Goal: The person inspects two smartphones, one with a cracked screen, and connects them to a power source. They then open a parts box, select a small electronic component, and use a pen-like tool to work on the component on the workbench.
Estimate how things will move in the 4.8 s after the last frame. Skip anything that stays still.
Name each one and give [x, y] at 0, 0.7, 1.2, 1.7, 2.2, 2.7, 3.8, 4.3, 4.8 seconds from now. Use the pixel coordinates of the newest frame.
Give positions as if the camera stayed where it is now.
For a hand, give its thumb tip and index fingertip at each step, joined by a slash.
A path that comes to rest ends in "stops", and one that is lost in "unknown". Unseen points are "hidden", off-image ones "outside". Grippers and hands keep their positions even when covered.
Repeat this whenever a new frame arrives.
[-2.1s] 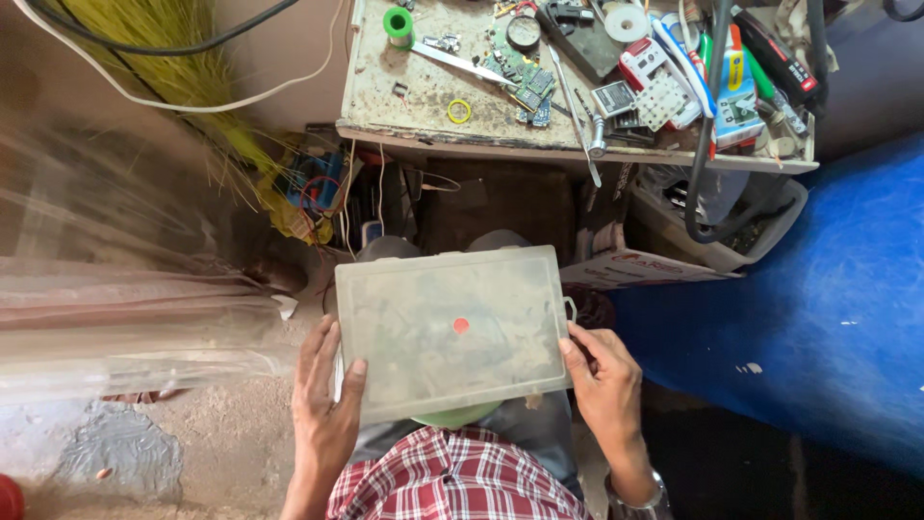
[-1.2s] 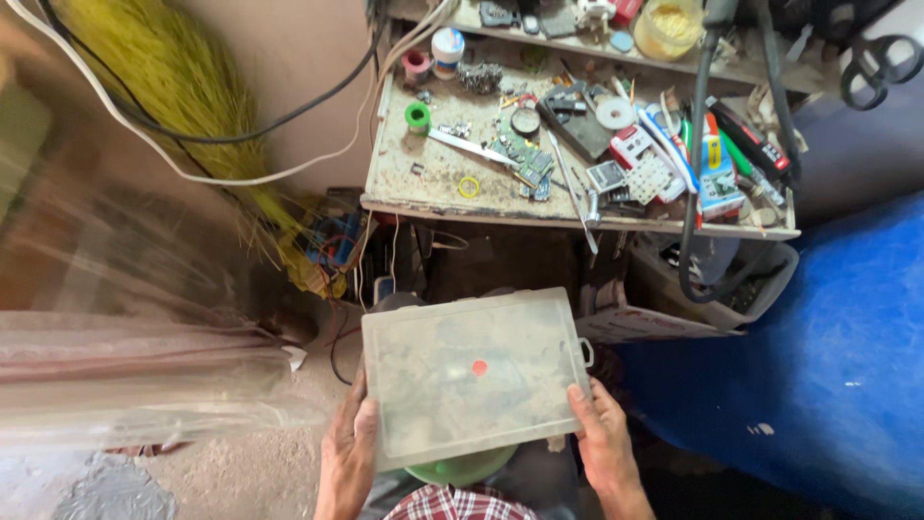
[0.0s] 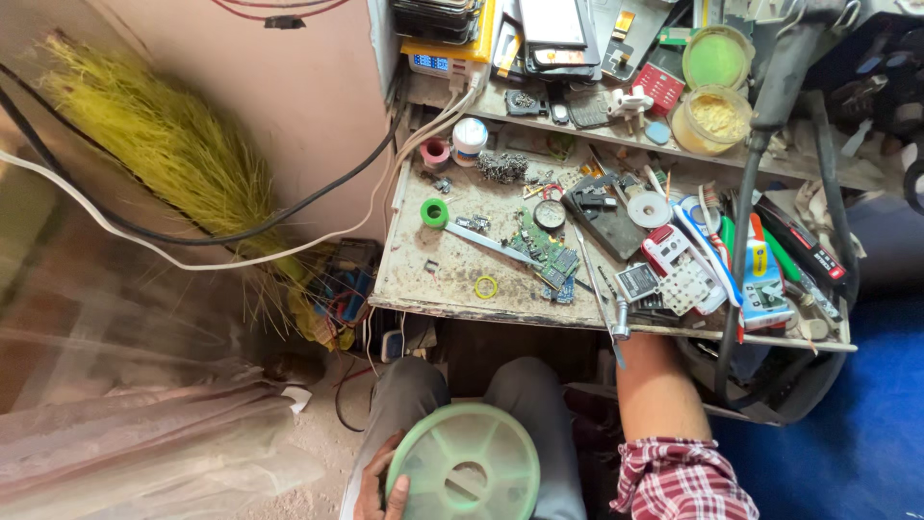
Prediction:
round green compartment container: [465, 478] [468, 470] [453, 428] [556, 336] hidden hidden hidden hidden hidden
left hand: [401, 476]/[394, 449] [405, 468]/[399, 439] [386, 434]/[375, 414] [436, 425]/[420, 386] [402, 460]/[392, 429] [438, 339]/[432, 315] [472, 248]/[468, 225] [470, 251]/[466, 228] [469, 253]/[466, 232]
right hand: [636, 229]/[631, 223] [636, 223]/[631, 217] [553, 375]/[555, 343] [608, 323]/[595, 313] [647, 249]/[634, 240] [670, 263]/[655, 247] [689, 259]/[678, 244] [685, 269]/[675, 254] [673, 266]/[663, 253]

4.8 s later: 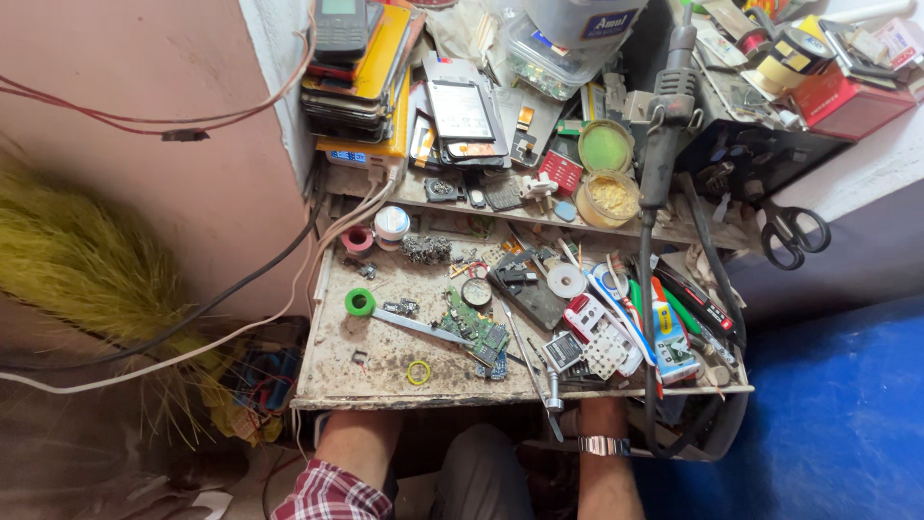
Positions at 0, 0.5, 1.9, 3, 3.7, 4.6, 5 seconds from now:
small metal electronic component: [400, 308] [400, 308] [400, 308] [439, 317] [417, 391] [423, 400] [396, 408]
left hand: [412, 329]/[407, 307] [411, 331]/[407, 309] outside/[393, 517] outside/[391, 519] [400, 404]/[407, 380] [401, 406]/[411, 381] [383, 393]/[390, 370]
right hand: [605, 323]/[595, 311] [571, 322]/[562, 313] [459, 367]/[463, 355] [453, 313]/[449, 316] [438, 386]/[434, 374] [446, 398]/[439, 386] [455, 428]/[451, 409]

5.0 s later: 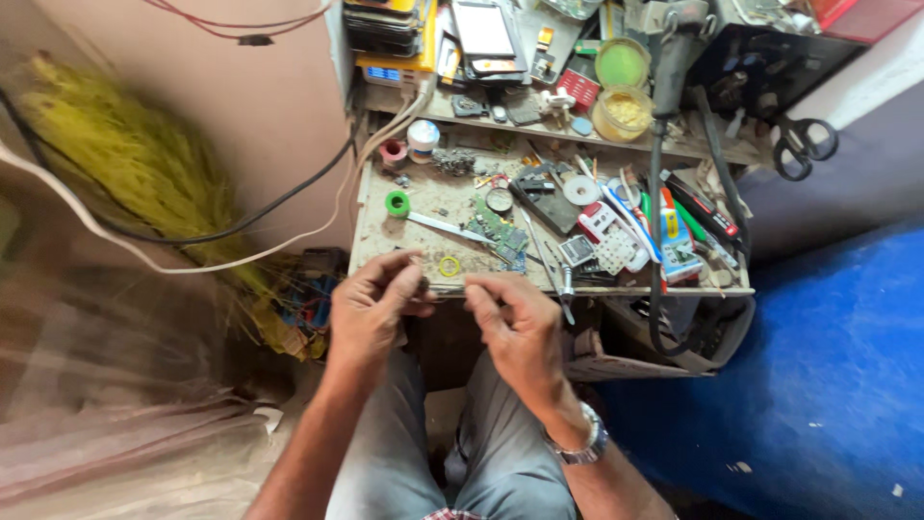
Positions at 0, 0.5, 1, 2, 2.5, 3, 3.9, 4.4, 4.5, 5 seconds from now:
small metal electronic component: [423, 286] [408, 280] [439, 304] [449, 298] [411, 282] [406, 273] [409, 287] stops
orange pen-like utility knife: [667, 198] [667, 198] [667, 198] [667, 198] [667, 198] [667, 198] [596, 302] [496, 338] [507, 310] [487, 307]
left hand: [413, 270]/[418, 255] [400, 280]/[401, 254] [430, 311]/[434, 280] [430, 333]/[441, 295] [402, 298]/[406, 276] [400, 282]/[399, 267] [393, 313]/[401, 285] stops
right hand: [476, 290]/[473, 278] [655, 233]/[660, 226] [466, 317]/[460, 313] [453, 312]/[452, 303] [685, 245]/[684, 244] [690, 218]/[695, 214] [585, 257]/[594, 250] [452, 326]/[452, 283] [463, 304]/[447, 288] [438, 294]/[435, 280]

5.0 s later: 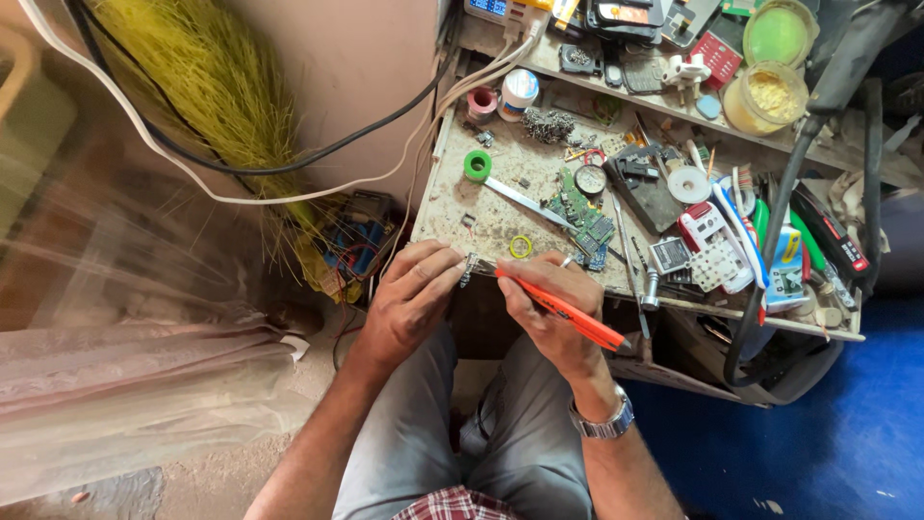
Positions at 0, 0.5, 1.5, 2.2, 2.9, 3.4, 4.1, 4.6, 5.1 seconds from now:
orange pen-like utility knife: [563, 309] [550, 332] [548, 331] [552, 327] [555, 326] [558, 321] stops
right hand: [502, 276]/[503, 261] [493, 289]/[495, 276] stops

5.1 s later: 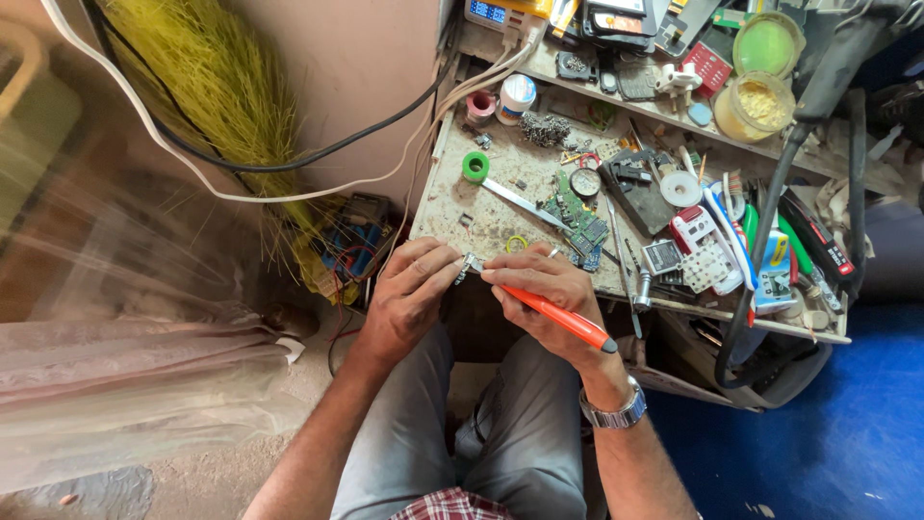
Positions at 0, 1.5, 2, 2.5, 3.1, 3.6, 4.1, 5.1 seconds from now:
small metal electronic component: [465, 267] [466, 268] [465, 267] [466, 267] [465, 267] [448, 249] [470, 253] [464, 254]
orange pen-like utility knife: [557, 315] [566, 308] [564, 308] [564, 308] [570, 306] [581, 284] [548, 294] [533, 306]
left hand: [445, 277]/[459, 261] [444, 277]/[460, 260] [446, 275]/[459, 259] [445, 277]/[459, 260] [445, 277]/[459, 260] [447, 259]/[453, 255] [462, 263]/[469, 268] [452, 269]/[454, 234]
right hand: [497, 289]/[489, 274] [500, 287]/[494, 271] [499, 292]/[491, 278] [498, 287]/[493, 271] [501, 291]/[495, 275] [524, 268]/[516, 255] [486, 271]/[499, 245] [476, 275]/[484, 251]

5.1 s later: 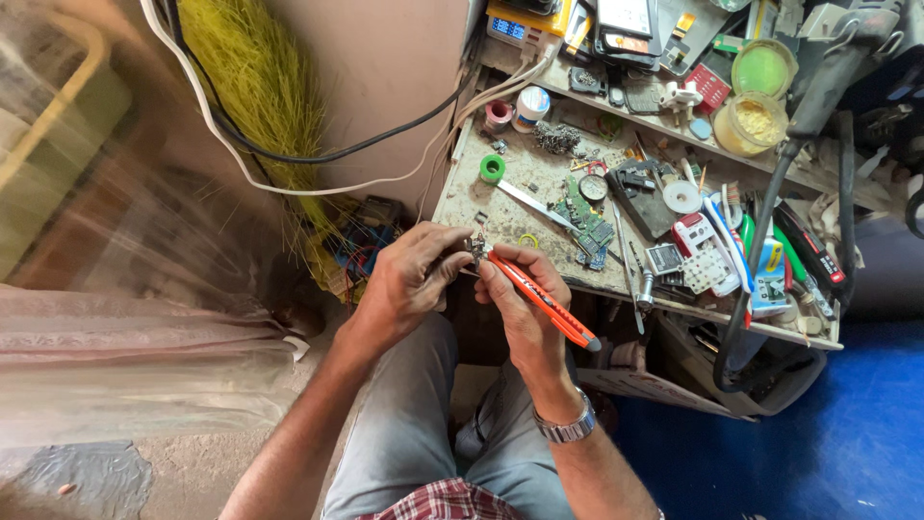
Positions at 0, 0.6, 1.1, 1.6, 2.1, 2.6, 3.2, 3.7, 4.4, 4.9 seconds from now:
left hand: [466, 262]/[469, 229] [461, 249]/[464, 226] [463, 248]/[465, 230] [464, 248]/[468, 228] [463, 248]/[469, 230] [462, 247]/[468, 228] [462, 247]/[467, 228] [461, 247]/[467, 228] [462, 244]/[473, 221] [462, 264]/[473, 239]
right hand: [488, 270]/[496, 247] [505, 281]/[509, 259] [501, 292]/[497, 273] [497, 292]/[491, 272] [497, 291]/[493, 271] [497, 294]/[491, 272] [495, 296]/[489, 272] [496, 291]/[491, 267] [502, 269]/[508, 254] [498, 274]/[502, 259]

